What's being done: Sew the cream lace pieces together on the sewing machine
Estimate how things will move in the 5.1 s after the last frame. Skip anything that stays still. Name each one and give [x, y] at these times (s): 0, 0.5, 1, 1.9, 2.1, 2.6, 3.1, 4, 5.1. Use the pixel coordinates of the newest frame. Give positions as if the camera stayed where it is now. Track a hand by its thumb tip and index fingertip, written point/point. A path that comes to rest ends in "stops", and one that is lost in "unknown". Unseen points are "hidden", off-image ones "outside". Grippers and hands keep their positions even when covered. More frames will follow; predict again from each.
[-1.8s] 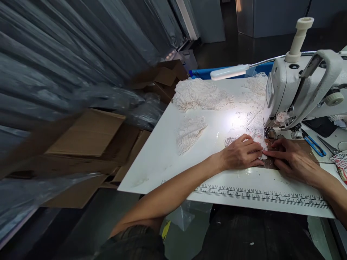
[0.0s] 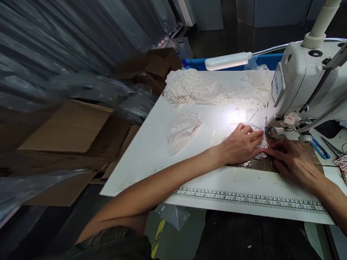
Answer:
cream lace piece: [254, 135] [253, 134] [254, 132] [251, 131] [250, 131] [251, 128] [251, 125] stops
left hand: [265, 150]/[262, 137] [261, 146]/[263, 136] [263, 145]/[265, 136] [261, 143]/[264, 141] [264, 147]/[263, 144] [262, 143]/[264, 138] [264, 139]/[263, 134] [262, 140]/[263, 141] [267, 140]/[265, 136]
right hand: [274, 156]/[261, 150] [273, 154]/[260, 149] [274, 155]/[261, 149] [272, 154]/[262, 150] [272, 155]/[262, 149] [273, 151]/[263, 144] [282, 143]/[274, 135] [272, 153]/[263, 145] [312, 143]/[314, 150]

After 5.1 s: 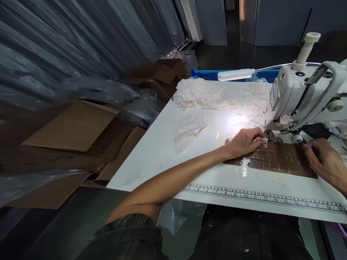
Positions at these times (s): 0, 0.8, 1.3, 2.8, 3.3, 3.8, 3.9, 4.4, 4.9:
cream lace piece: [252, 126] [246, 121] [245, 120] [255, 133] [259, 136] [254, 127] [254, 127] [253, 128] [250, 126]
blue thread snips: [305, 144] [267, 139] [264, 138] [308, 142] stops
left hand: [264, 142]/[263, 138] [260, 139]/[261, 129] [259, 138]/[261, 127] [263, 136]/[259, 139] [260, 136]/[260, 135] [263, 141]/[261, 143] [263, 143]/[262, 144] [263, 144]/[259, 146] [259, 149]/[259, 148]
right hand: [303, 144]/[306, 151] [266, 140]/[272, 142] [263, 137]/[268, 136] [275, 141]/[273, 141] [276, 142]/[274, 143] [275, 142]/[273, 143] [275, 144]/[270, 142] [274, 148]/[264, 142] [273, 149]/[263, 144]

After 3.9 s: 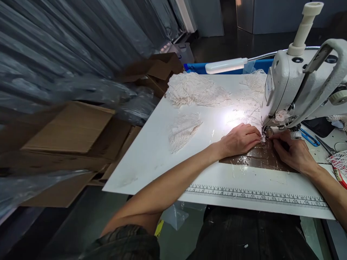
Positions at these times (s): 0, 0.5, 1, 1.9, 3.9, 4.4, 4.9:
cream lace piece: [249, 124] [248, 126] [246, 123] [244, 121] [249, 114] stops
cream lace piece: [184, 131] [184, 131] [184, 131] [184, 131] [189, 133] [213, 152] [228, 154]
left hand: [261, 140]/[259, 141] [260, 141]/[257, 143] [256, 147]/[257, 145] [256, 147]/[259, 137] [202, 134]/[208, 133] [213, 135]/[210, 139] [230, 141]/[228, 135]
right hand: [273, 141]/[268, 139] [273, 145]/[262, 139] [271, 147]/[261, 140] [274, 139]/[269, 142] unknown

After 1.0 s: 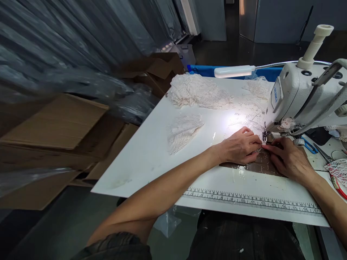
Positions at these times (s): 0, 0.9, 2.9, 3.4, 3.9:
cream lace piece: [249, 128] [248, 126] [253, 120] stops
cream lace piece: [184, 133] [184, 133] [191, 135] [213, 155] [231, 158]
left hand: [258, 152]/[258, 150] [258, 152]/[260, 142] [207, 136]/[211, 135] [215, 138]/[211, 142] [235, 145]/[232, 139]
right hand: [272, 152]/[262, 146] [276, 145]/[270, 148] unknown

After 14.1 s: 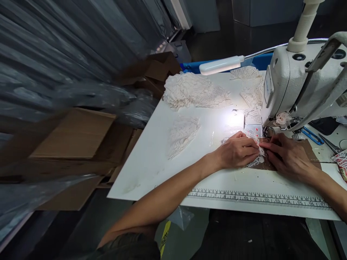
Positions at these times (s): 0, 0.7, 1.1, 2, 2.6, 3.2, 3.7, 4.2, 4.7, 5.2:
cream lace piece: [250, 150] [251, 149] [250, 149] [249, 148] [251, 139] stops
left hand: [258, 152]/[258, 155] [258, 154]/[259, 155] [258, 152]/[260, 154] [259, 154]/[258, 147] [260, 145]/[261, 141] stops
right hand: [267, 150]/[259, 144] [274, 147]/[264, 142] [276, 150]/[264, 145] [272, 158]/[259, 155] [275, 149]/[266, 143] [275, 150]/[264, 146] stops

